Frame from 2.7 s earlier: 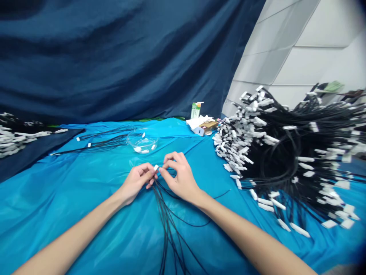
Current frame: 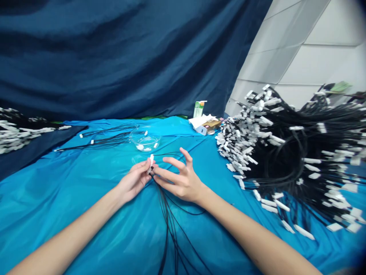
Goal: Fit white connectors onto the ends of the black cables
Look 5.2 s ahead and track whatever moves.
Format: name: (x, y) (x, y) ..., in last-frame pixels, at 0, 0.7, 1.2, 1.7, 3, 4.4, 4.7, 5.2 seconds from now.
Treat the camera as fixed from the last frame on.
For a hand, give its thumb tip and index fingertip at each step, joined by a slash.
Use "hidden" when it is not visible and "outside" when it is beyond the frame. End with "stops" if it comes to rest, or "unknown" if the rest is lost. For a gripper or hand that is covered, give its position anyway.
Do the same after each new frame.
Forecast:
small white connector: (152, 158) (152, 159) (155, 161) (154, 160) (154, 159) (156, 161) (161, 166) (162, 167)
left hand: (151, 161)/(154, 163) (152, 162)/(155, 163) (154, 164)/(156, 167) (154, 163)/(156, 166) (154, 163)/(157, 166) (158, 166)/(157, 171) (163, 170)/(161, 176) (164, 172)/(161, 178)
right hand: (163, 181)/(157, 183) (165, 177)/(163, 179) (163, 182)/(160, 181) (163, 184)/(160, 181) (174, 159)/(173, 160) (170, 169)/(168, 168) (168, 169)/(170, 170) (171, 171)/(169, 175)

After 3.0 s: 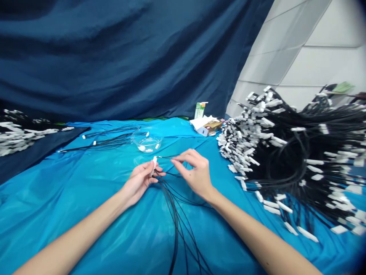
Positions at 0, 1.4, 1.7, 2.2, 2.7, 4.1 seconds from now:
small white connector: (155, 160) (158, 162) (162, 167) (163, 168) (157, 161) (158, 162)
left hand: (156, 164)/(158, 167) (160, 167)/(159, 172) (164, 171)/(162, 176) (166, 173)/(162, 179) (159, 166)/(161, 168) (161, 165)/(161, 170)
right hand: (176, 160)/(174, 161) (172, 170)/(170, 169) (170, 170)/(171, 171) (172, 172)/(171, 176) (165, 183)/(159, 180) (192, 144)/(189, 141)

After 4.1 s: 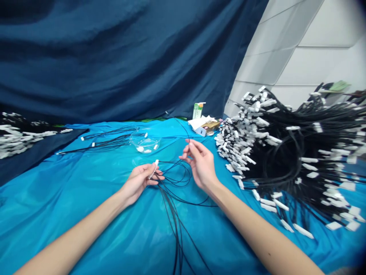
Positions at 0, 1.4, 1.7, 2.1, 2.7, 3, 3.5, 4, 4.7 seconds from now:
small white connector: (157, 163) (156, 164) (160, 167) (161, 168) (150, 158) (151, 159) (147, 158) (147, 157) (155, 161)
left hand: (159, 165)/(160, 171) (158, 168)/(157, 171) (162, 171)/(160, 175) (163, 173)/(160, 177) (154, 161)/(154, 167) (154, 162)/(155, 168) (148, 161)/(152, 163) (147, 161)/(151, 162) (156, 165)/(157, 169)
right hand: (190, 145)/(186, 141) (169, 166)/(168, 170) (169, 171)/(170, 174) (169, 172)/(169, 178) (168, 180)/(169, 177) (171, 172)/(173, 174) (167, 179)/(161, 177) (164, 181)/(158, 179) (183, 154)/(176, 149)

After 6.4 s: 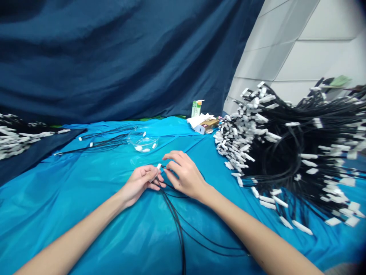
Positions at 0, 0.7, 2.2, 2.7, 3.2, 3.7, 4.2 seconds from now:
small white connector: (159, 167) (155, 162) (154, 162) (152, 160) (152, 162) (154, 163) (158, 167)
bunch of black cables: (169, 204) (170, 203) (173, 201) (174, 199) (175, 198) (174, 199) (176, 202)
left hand: (161, 170)/(159, 176) (157, 167)/(157, 170) (158, 165)/(157, 170) (155, 166)/(154, 170) (155, 165)/(154, 170) (156, 168)/(155, 171) (159, 172)/(157, 176)
right hand: (167, 170)/(167, 171) (165, 174)/(158, 169) (172, 161)/(169, 162) (170, 164)/(170, 167) (169, 164)/(168, 168) (167, 168)/(170, 170) (166, 174)/(166, 177)

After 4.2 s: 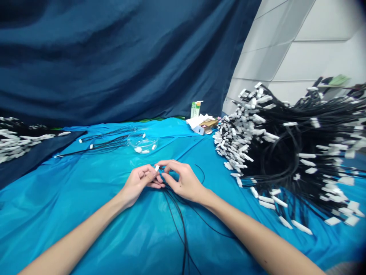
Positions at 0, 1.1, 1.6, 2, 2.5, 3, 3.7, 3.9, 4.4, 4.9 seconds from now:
small white connector: (157, 168) (147, 158) (148, 161) (146, 159) (152, 162) (153, 163) (151, 163) stops
bunch of black cables: (175, 203) (173, 200) (173, 199) (166, 201) (163, 202) (163, 202) stops
left hand: (159, 173)/(157, 177) (150, 162)/(150, 165) (154, 164)/(152, 166) (150, 164)/(149, 167) (156, 169)/(155, 171) (156, 168)/(156, 172) (154, 168)/(154, 171) stops
right hand: (165, 175)/(165, 178) (166, 176)/(166, 174) (169, 170)/(169, 170) (160, 184)/(160, 183) (159, 182)/(158, 183) (161, 175)/(158, 175) (170, 164)/(166, 164) stops

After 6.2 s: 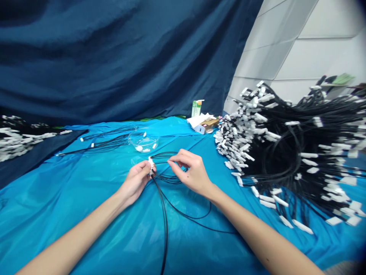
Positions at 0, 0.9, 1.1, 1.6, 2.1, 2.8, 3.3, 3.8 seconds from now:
small white connector: (150, 160) (156, 166) (156, 166) (153, 162) (154, 162) (155, 163) (152, 162) (151, 161)
left hand: (154, 165)/(153, 168) (159, 169)/(157, 174) (159, 170)/(158, 175) (157, 166)/(155, 170) (158, 167)/(156, 172) (159, 167)/(158, 171) (157, 166)/(156, 170) (155, 166)/(154, 170)
right hand: (172, 163)/(168, 165) (164, 173)/(163, 174) (164, 173)/(163, 174) (160, 191)/(155, 190) (160, 189)/(160, 190) (176, 155)/(172, 153) (170, 164)/(170, 166) (167, 168)/(169, 172)

